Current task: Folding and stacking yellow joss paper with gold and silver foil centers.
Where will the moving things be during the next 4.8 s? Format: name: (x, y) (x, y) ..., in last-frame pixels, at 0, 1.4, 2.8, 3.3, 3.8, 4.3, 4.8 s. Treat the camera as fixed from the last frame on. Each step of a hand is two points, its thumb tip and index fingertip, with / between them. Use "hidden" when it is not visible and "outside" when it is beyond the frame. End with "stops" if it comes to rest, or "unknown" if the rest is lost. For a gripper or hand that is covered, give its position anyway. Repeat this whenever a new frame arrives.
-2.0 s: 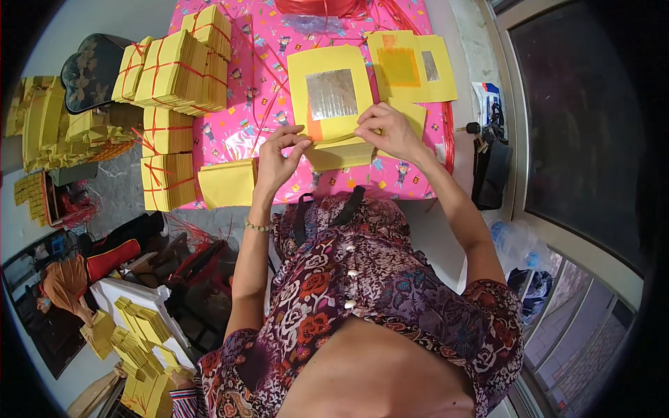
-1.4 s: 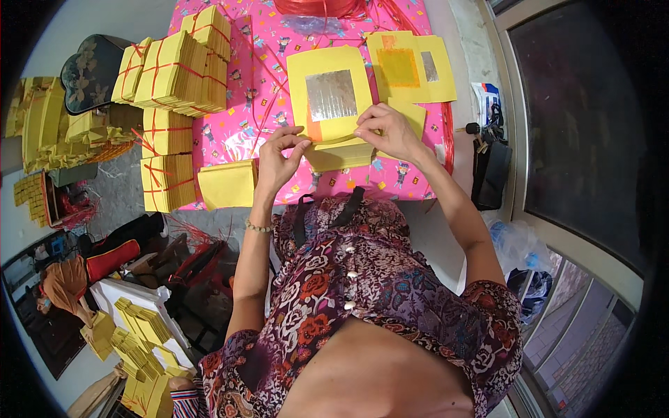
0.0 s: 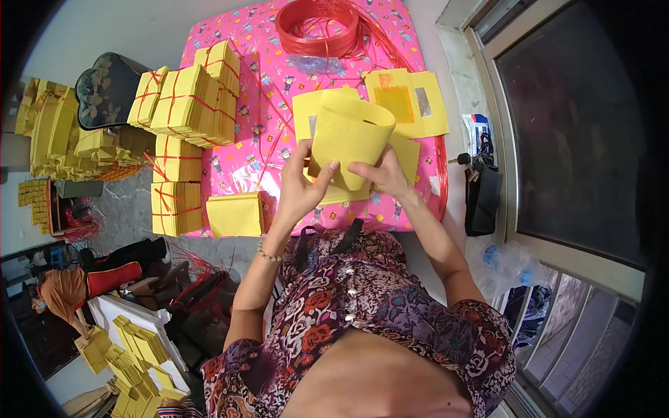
yellow joss paper sheets with foil center: (349, 142) (351, 156) (357, 171) (348, 171) (339, 154) (353, 178) (357, 182)
left hand: (335, 165)/(324, 143) (339, 154)/(331, 129) (342, 167)/(333, 139) (336, 166)/(331, 145) (323, 153)/(311, 130) (338, 173)/(335, 153) (343, 178)/(339, 157)
right hand: (352, 170)/(354, 127) (355, 164)/(361, 135) (383, 148)/(375, 142) (364, 177)/(360, 172) (365, 190)/(370, 197) (385, 165)/(379, 161) (374, 194)/(370, 181)

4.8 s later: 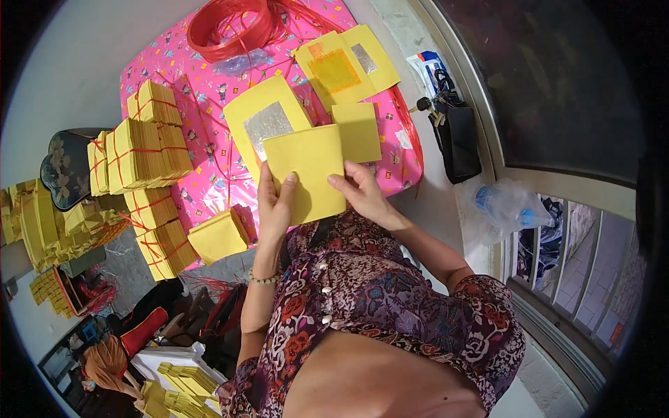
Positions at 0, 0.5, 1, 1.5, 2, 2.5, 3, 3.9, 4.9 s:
yellow joss paper sheets with foil center: (306, 173) (362, 131) (355, 133) (339, 139) (321, 143) stops
yellow joss paper sheets with foil center: (268, 125) (268, 125) (268, 125) (268, 125) (268, 125) (269, 132) (270, 131) (266, 128) (289, 153)
left hand: (292, 174)/(282, 154) (275, 178)/(267, 164) (277, 180)/(270, 167) (279, 186)/(272, 168) (274, 187)/(267, 174) (268, 181)/(266, 178) (267, 180)/(266, 178) (278, 168)/(270, 150) (283, 170)/(253, 144)
right hand: (331, 177)/(325, 164) (379, 132)/(382, 126) (370, 134)/(377, 127) (356, 130)/(364, 113) (317, 162)/(314, 149) (313, 158)/(315, 151) (315, 162)/(315, 151) (306, 152)/(306, 144) (299, 160)/(291, 135)

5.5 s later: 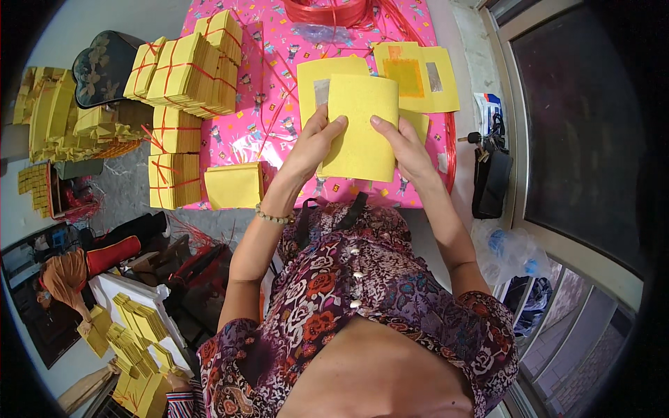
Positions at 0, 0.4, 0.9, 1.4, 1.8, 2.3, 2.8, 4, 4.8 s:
yellow joss paper sheets with foil center: (361, 126) (363, 128) (376, 139) (368, 136) (361, 126) (361, 130) (360, 132) (359, 154) (352, 144)
left hand: (346, 117)/(348, 102) (348, 116)/(348, 101) (360, 135)/(350, 107) (357, 124)/(353, 106) (350, 112)/(348, 103) (349, 114)/(350, 104) (348, 115)/(350, 110) (345, 140)/(344, 117) (336, 133)/(332, 113)
right hand: (373, 120)/(367, 112) (373, 123)/(368, 110) (386, 137)/(382, 118) (381, 127)/(373, 121) (380, 109)/(368, 108) (376, 119)/(366, 118) (376, 119)/(365, 120) (396, 121)/(387, 115) (369, 166)/(362, 159)

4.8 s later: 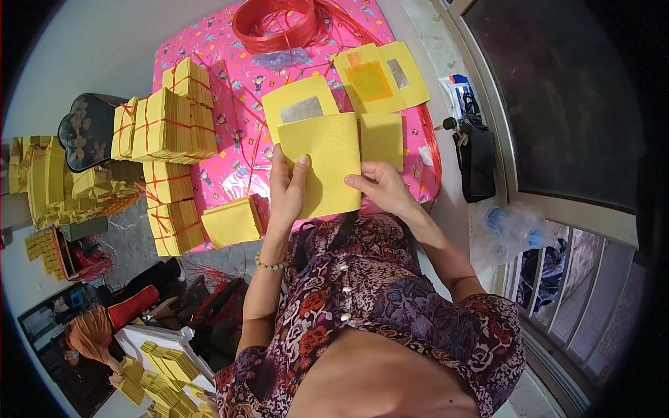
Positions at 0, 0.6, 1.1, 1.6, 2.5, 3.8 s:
yellow joss paper sheets with foil center: (322, 164) (319, 156) (393, 136) (382, 140) (377, 133) (377, 133)
left hand: (306, 157)/(298, 138) (290, 154)/(278, 135) (317, 160)/(313, 148) (308, 167)/(306, 158) (302, 177)/(300, 164) (308, 164)/(305, 152)
right hand: (346, 179)/(339, 174) (346, 182)/(344, 176) (407, 140)/(405, 136) (395, 143)/(398, 143) (346, 166)/(341, 151) (338, 152)/(336, 141)

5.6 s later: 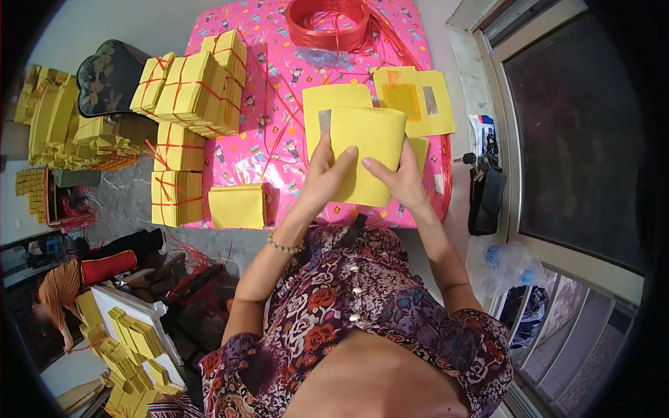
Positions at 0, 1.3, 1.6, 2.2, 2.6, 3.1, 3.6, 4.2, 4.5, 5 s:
yellow joss paper sheets with foil center: (365, 154) (365, 154) (364, 162) (359, 179) (353, 156) (351, 145) (356, 143) (370, 153) (384, 179) (404, 164)
left hand: (357, 151)/(354, 130) (354, 142)/(350, 128) (354, 154)/(347, 131) (347, 168)/(343, 147) (337, 148)/(331, 131) (334, 146)/(331, 133) (336, 144)/(333, 128) (357, 148)/(353, 133) (368, 171)/(362, 155) (385, 173)/(379, 154)
right hand: (366, 160)/(380, 126) (379, 133)/(369, 132) (388, 130)/(378, 129) (377, 172)/(370, 164) (369, 166)/(366, 160) (375, 153)/(404, 111) (380, 154)/(393, 119) (383, 184)/(376, 179) (407, 176)/(401, 169) (423, 164)/(419, 160)

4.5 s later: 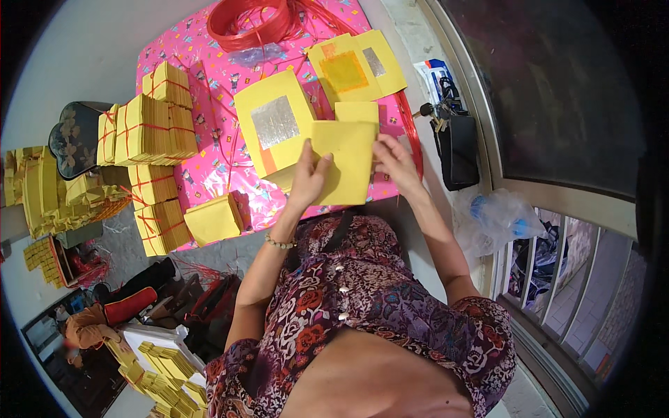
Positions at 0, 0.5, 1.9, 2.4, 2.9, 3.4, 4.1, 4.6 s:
yellow joss paper sheets with foil center: (341, 162) (364, 137) (357, 129) stops
yellow joss paper sheets with foil center: (275, 122) (275, 122) (267, 133) (266, 133) (270, 132) (259, 134) (277, 147) (283, 158)
left hand: (328, 155)/(320, 140) (345, 153)/(335, 135) (282, 166)/(279, 162) (282, 158)/(280, 159) (283, 156)/(283, 158) (280, 151)/(283, 134) (290, 149)/(269, 131) (289, 140)/(286, 116)
right hand: (370, 149)/(364, 143) (389, 130)/(384, 127) (317, 155)/(315, 142) (315, 151)/(317, 144) (318, 148)/(318, 144) (306, 130)/(309, 103) (312, 138)/(305, 111) (311, 132)/(308, 113)

